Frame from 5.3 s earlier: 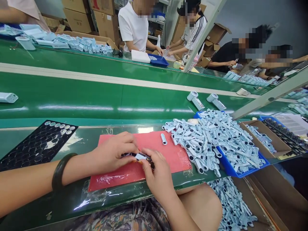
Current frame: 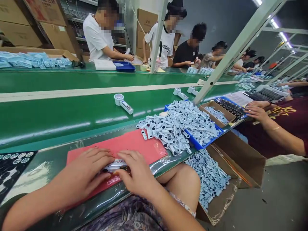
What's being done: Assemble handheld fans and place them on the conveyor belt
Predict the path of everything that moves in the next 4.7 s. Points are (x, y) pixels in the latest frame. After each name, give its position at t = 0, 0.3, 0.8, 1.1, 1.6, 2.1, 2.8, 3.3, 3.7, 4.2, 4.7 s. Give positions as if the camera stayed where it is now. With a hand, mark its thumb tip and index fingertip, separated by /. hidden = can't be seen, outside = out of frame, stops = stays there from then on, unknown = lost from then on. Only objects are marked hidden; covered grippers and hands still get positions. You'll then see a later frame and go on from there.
light blue handheld fan: (113, 167) (119, 167) (107, 126) (102, 110) (106, 103) stops
small light blue cover plate: (144, 135) (144, 135) (145, 134) (142, 135) (129, 151) (130, 150) hidden hidden hidden (164, 132) (168, 142)
right hand: (119, 169)/(119, 154) (139, 154)/(136, 146) (146, 139)/(147, 134) (145, 138)/(145, 136) (132, 154)/(131, 152) (131, 153)/(131, 151) (167, 143)/(165, 140) (180, 138)/(178, 133) (177, 124)/(177, 127) (170, 133)/(168, 134) (171, 146)/(169, 142)

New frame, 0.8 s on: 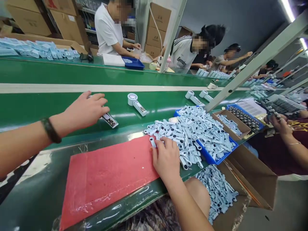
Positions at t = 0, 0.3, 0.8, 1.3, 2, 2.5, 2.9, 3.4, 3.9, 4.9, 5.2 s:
light blue handheld fan: (111, 127) (106, 109) (111, 102) stops
small light blue cover plate: (153, 142) (150, 143) (135, 161) (137, 160) hidden hidden hidden (180, 146) (184, 158) (184, 162) (183, 162)
right hand: (154, 148)/(155, 142) (152, 145)/(153, 143) (138, 163)/(137, 161) (137, 162)/(138, 160) (177, 155)/(175, 150) (193, 150)/(191, 144) (188, 133)/(188, 136) (186, 147)/(181, 147) (186, 162)/(183, 157) (182, 167)/(183, 164) (182, 168)/(183, 164)

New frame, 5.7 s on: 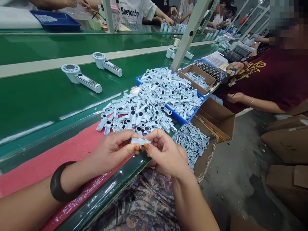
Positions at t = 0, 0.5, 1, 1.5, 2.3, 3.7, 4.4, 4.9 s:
left hand: (141, 144)/(143, 146) (142, 144)/(143, 145) (141, 144)/(143, 145) (141, 144)/(144, 145) (142, 145)/(143, 145) (142, 146)/(143, 149) (143, 146)/(145, 148) (142, 144)/(147, 140)
right hand: (143, 147)/(145, 141) (143, 146)/(145, 141) (143, 146)/(145, 141) (143, 145)/(145, 141) (143, 145)/(145, 142) (143, 148)/(146, 144) (150, 148)/(146, 143) (148, 152)/(149, 151)

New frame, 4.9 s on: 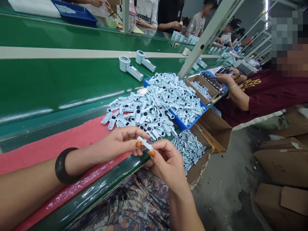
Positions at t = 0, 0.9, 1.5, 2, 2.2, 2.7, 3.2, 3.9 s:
small light blue cover plate: (145, 143) (138, 149) (136, 151) (135, 153) (136, 153) (136, 154) (138, 151) (141, 153)
left hand: (146, 142)/(150, 140) (141, 141)/(144, 138) (141, 144)/(145, 143) (139, 146)/(145, 144) (140, 145)/(145, 144) (140, 146)/(145, 145) (138, 145)/(142, 144) (142, 155)/(143, 150)
right hand: (150, 151)/(151, 150) (138, 159)/(141, 151) (140, 163)/(135, 161) (137, 165)/(136, 161) (137, 166)/(137, 162) (136, 167)/(136, 164) (140, 164)/(145, 162) (143, 155)/(143, 154)

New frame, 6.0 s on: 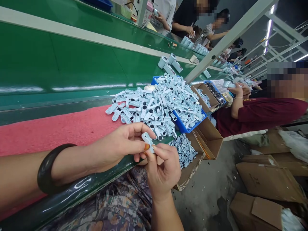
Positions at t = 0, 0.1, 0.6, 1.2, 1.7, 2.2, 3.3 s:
small light blue cover plate: (148, 142) (148, 143) (148, 142) (147, 141) (148, 141) (150, 139) (154, 140)
left hand: (154, 146)/(154, 139) (153, 147)/(154, 139) (151, 148)/(155, 138) (151, 149)/(154, 138) (151, 148)/(155, 138) (153, 141)/(154, 138) (154, 136)/(152, 137)

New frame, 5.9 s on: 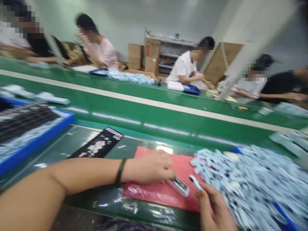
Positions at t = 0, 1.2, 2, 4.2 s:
light blue handheld fan: (175, 183) (174, 185) (174, 188) (183, 115)
small light blue cover plate: (196, 184) (172, 184) (170, 185) hidden
left hand: (170, 179)/(171, 176) (164, 184)/(171, 180) (161, 187)/(169, 182) unknown
right hand: (202, 194)/(199, 187) (170, 189)/(169, 175) (170, 193)/(169, 177) (174, 170)/(175, 163)

